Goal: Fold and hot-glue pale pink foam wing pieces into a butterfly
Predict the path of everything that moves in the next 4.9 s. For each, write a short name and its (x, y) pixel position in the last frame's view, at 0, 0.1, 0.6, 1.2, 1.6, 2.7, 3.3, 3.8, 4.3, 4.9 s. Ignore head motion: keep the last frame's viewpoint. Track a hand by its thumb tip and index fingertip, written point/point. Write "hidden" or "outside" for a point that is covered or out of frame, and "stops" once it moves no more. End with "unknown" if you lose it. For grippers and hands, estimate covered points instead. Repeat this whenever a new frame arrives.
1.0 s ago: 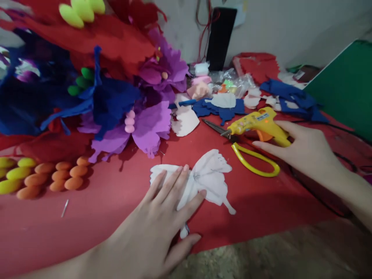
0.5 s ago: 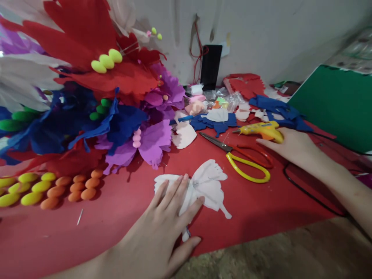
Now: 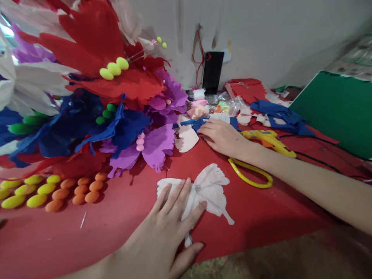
pale pink foam wing piece: (220, 117) (220, 117) (217, 119) (219, 108) (198, 154) (210, 186) (210, 189) stops
left hand: (197, 241)/(206, 205) (196, 242)/(205, 205) (199, 240)/(205, 203) (201, 244)/(198, 201) (181, 171)/(184, 158) (200, 178)/(203, 181) (201, 178)/(203, 184) (200, 176)/(201, 180) (195, 230)/(202, 202) (196, 234)/(202, 205)
right hand: (206, 138)/(200, 140) (200, 139)/(193, 141) (212, 121)/(215, 117) (226, 105)/(224, 108) (207, 161)/(208, 149) (221, 208)/(216, 209) (221, 209)/(215, 208) (223, 210)/(215, 209) stops

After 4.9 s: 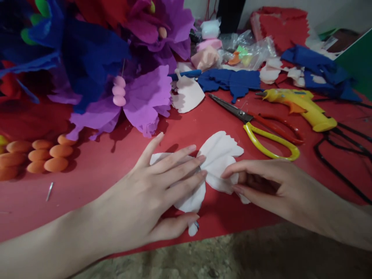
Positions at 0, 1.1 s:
pale pink foam wing piece: (220, 161) (218, 153)
right hand: (237, 186)/(222, 186) (202, 206)/(195, 160)

